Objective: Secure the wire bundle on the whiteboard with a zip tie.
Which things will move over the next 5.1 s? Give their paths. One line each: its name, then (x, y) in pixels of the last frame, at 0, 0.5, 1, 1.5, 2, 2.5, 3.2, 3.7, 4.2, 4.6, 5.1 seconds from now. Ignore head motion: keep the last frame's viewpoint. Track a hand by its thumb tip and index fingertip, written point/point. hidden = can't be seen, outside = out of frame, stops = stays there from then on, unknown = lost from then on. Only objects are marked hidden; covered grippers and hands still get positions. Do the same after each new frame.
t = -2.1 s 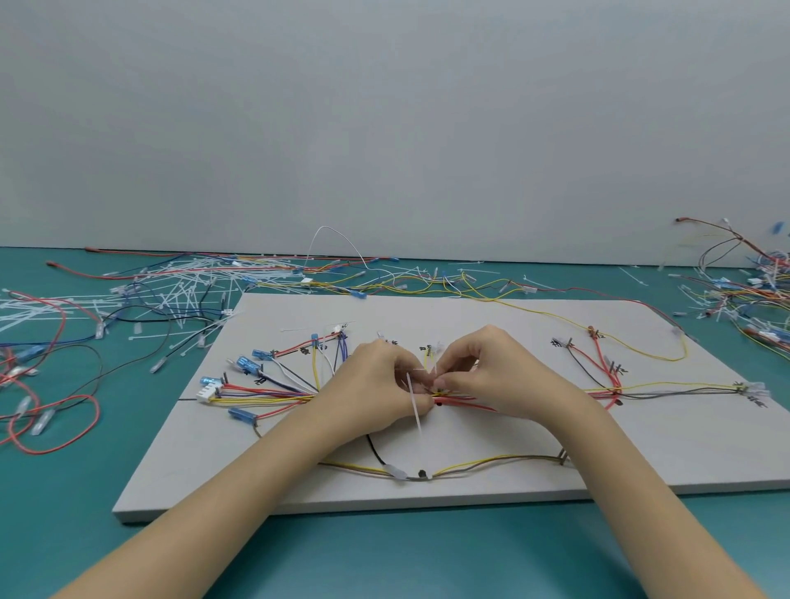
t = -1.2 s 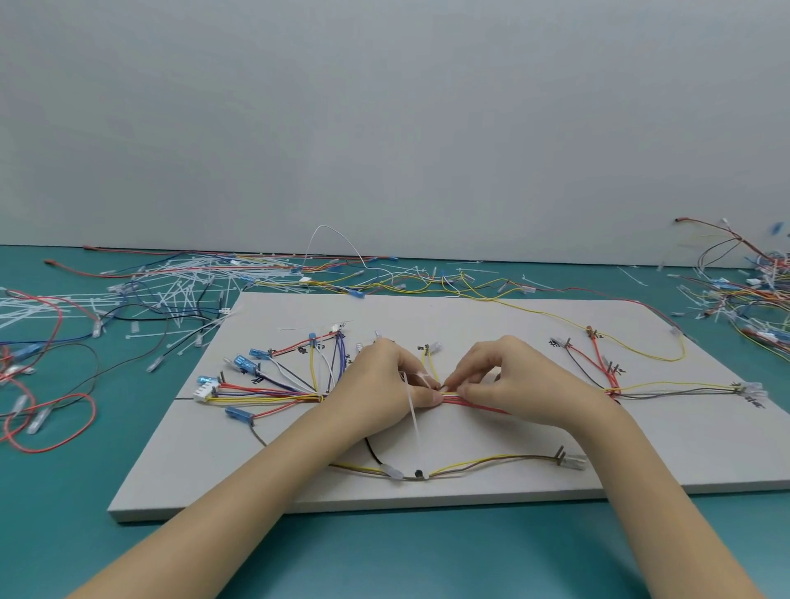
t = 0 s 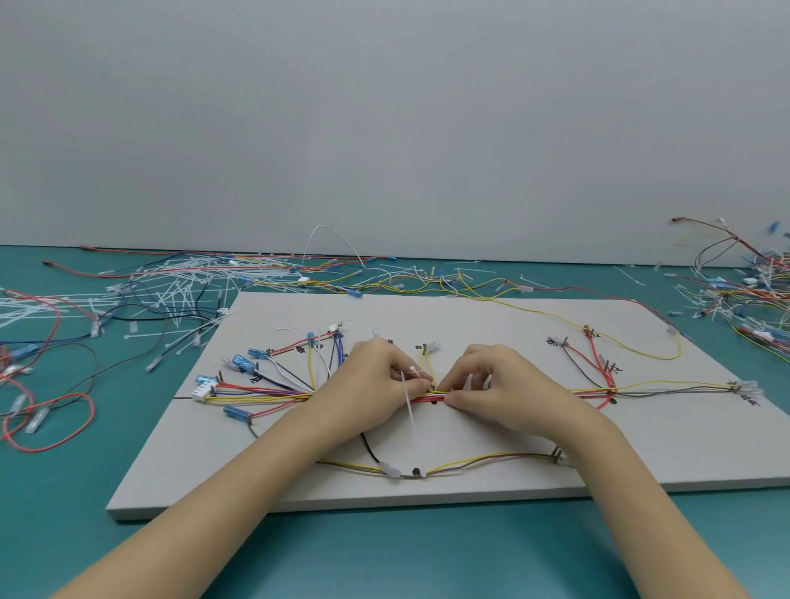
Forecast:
right hand: (442, 395)/(436, 394) (444, 394)/(436, 393) (445, 394)/(436, 392) (447, 399)/(439, 398) (446, 397)/(442, 398) (462, 387)/(434, 393) (447, 395)/(432, 391) (441, 395)/(435, 390) (438, 403)/(441, 400) (453, 399)/(442, 401) (451, 398)/(438, 398)

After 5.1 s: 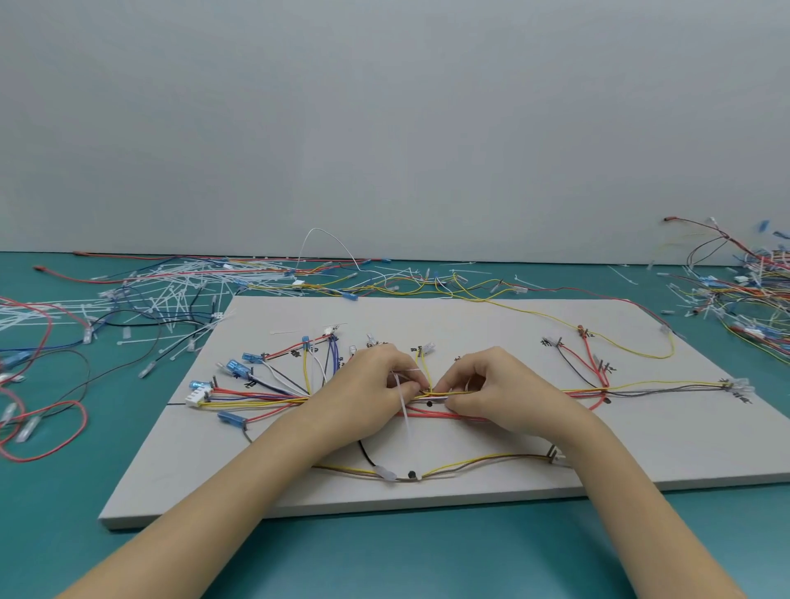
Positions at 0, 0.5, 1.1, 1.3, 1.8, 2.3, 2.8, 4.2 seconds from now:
white zip tie: (426, 379) (424, 383) (426, 386) (427, 387) (435, 393) (438, 395) (433, 391) (430, 391)
left hand: (419, 382)/(433, 388) (412, 383)/(418, 385) (417, 394)/(417, 398) (419, 389)/(419, 393) (420, 386)/(443, 390) (417, 383)/(443, 390) (422, 389)/(423, 381) (423, 387)/(404, 347)
right hand: (446, 399)/(434, 400) (437, 409)/(438, 399) (433, 400)/(436, 396) (435, 401)/(436, 395) (439, 402)/(441, 396) (444, 401)/(445, 393) (436, 414)/(444, 392) (429, 424)/(448, 419)

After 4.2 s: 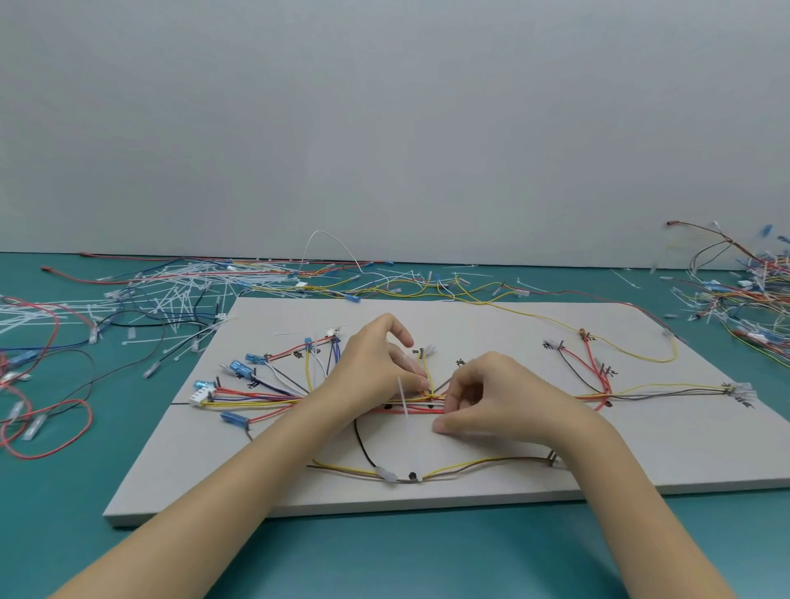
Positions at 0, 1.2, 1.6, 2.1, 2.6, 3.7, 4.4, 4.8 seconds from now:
left hand: (425, 389)/(406, 349) (440, 395)/(433, 389) (448, 409)/(454, 402) (446, 407)/(456, 402) (444, 394)/(446, 397) (425, 371)/(425, 352) (428, 378)/(428, 355) (434, 372)/(437, 356)
right hand: (430, 426)/(449, 421) (451, 401)/(454, 404) (442, 401)/(456, 399) (447, 409)/(459, 416) (445, 390)/(444, 390) (435, 376)/(431, 380) (433, 376)/(436, 386) (437, 379)/(436, 385)

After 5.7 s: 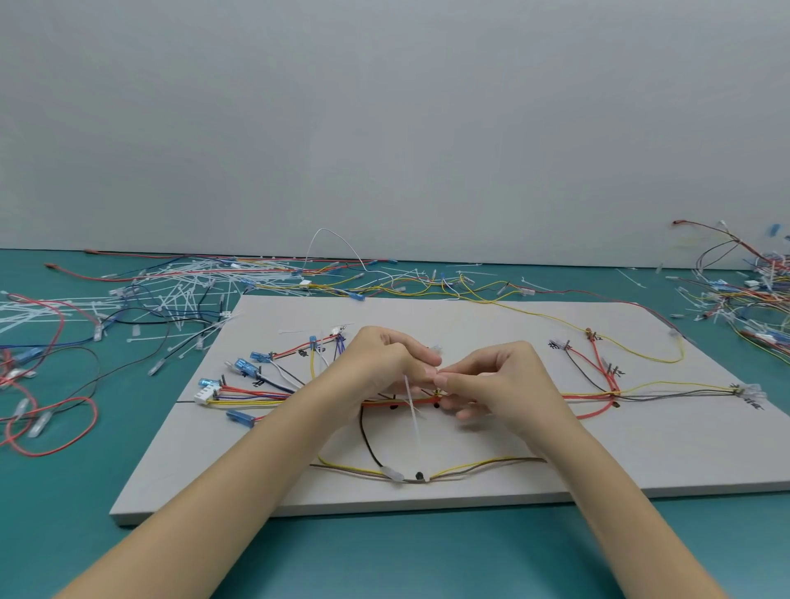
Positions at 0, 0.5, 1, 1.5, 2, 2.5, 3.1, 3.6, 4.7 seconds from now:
white zip tie: (437, 379) (432, 376) (431, 375) (442, 389) (445, 383) (441, 377) (441, 383) (439, 382) (405, 386)
white zip tie: (289, 331) (289, 331) (289, 331) (323, 329) (363, 326) (410, 323) (451, 341) (444, 330) hidden
white rectangular board: (457, 396) (457, 396) (457, 396) (457, 396) (457, 396) (457, 396) (457, 396) (457, 396) (425, 400)
multicolored wire bundle: (434, 400) (434, 401) (434, 400) (435, 399) (435, 399) (435, 399) (435, 399) (435, 399) (404, 404)
left hand: (427, 376)/(438, 366) (409, 365)/(422, 354) (396, 354)/(402, 344) (303, 311)/(310, 305) (291, 320)/(294, 325) (406, 318)/(415, 325) (421, 347)/(420, 351) (408, 348)/(415, 348) (208, 324)/(214, 317)
right hand: (432, 381)/(435, 381) (434, 386)/(442, 389) (436, 398)/(452, 398) (461, 387)/(445, 394) (453, 364)/(449, 374) (435, 348)/(429, 348) (433, 345)/(428, 337) (439, 348)/(427, 347) (404, 343)/(404, 341)

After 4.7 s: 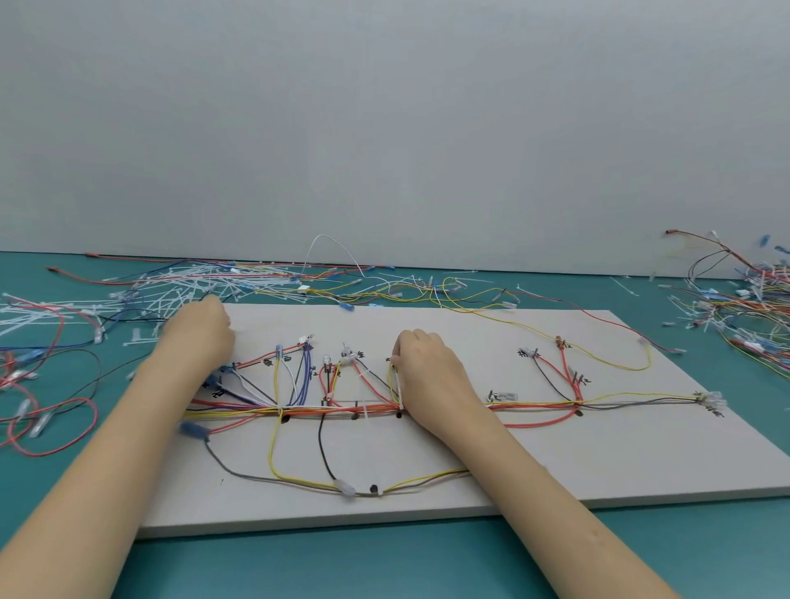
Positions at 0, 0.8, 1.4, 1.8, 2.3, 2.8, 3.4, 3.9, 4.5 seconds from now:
white zip tie: hidden (291, 370) (412, 249) (423, 304) (434, 367) hidden hidden hidden (381, 294)
white rectangular board: (420, 404) (418, 403) (418, 402) (418, 402) (418, 402) (417, 403) (398, 400) (375, 397) (372, 398)
multicolored wire bundle: (399, 408) (399, 406) (400, 408) (400, 408) (403, 409) (402, 410) (383, 407) (355, 403) (354, 403)
left hand: (208, 327)/(213, 321) (311, 323)/(317, 327) (382, 268)/(391, 280) (389, 322)/(400, 313) (390, 351)/(403, 336) (424, 377)/(439, 367) (397, 378)/(419, 367) (390, 332)/(396, 340) (404, 329)/(412, 325)
right hand: (399, 348)/(399, 346) (399, 349)/(400, 349) (423, 335)/(412, 335) (475, 361)/(504, 368) (483, 385)/(505, 388) (487, 387)/(504, 394) (469, 390)/(487, 405) (438, 370)/(454, 399) (408, 343)/(410, 358)

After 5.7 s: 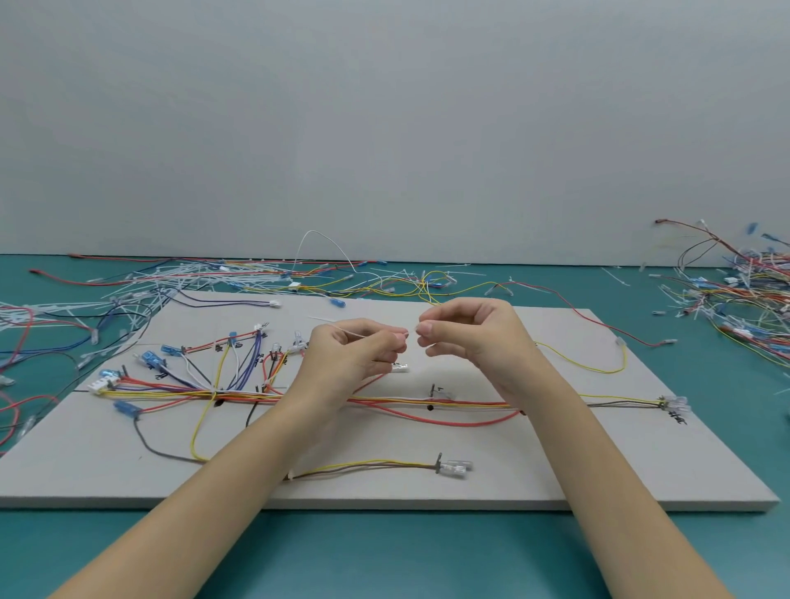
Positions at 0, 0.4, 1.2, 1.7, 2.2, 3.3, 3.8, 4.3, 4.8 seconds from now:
white zip tie: (383, 336) (426, 310) (456, 311) (418, 375) (418, 382) (416, 383) (418, 381) (418, 383) (417, 370)
left hand: (398, 337)/(407, 336) (391, 325)/(398, 330) (408, 404)/(405, 401) (409, 398)/(411, 388) (424, 419)/(424, 413) (435, 432)/(434, 410) (435, 431)/(435, 414) (435, 429)/(437, 407) (439, 406)/(428, 409)
right hand: (420, 329)/(421, 323) (434, 310)/(432, 294) (461, 311)/(461, 298) (418, 356)/(413, 348) (417, 360)/(409, 357) stops

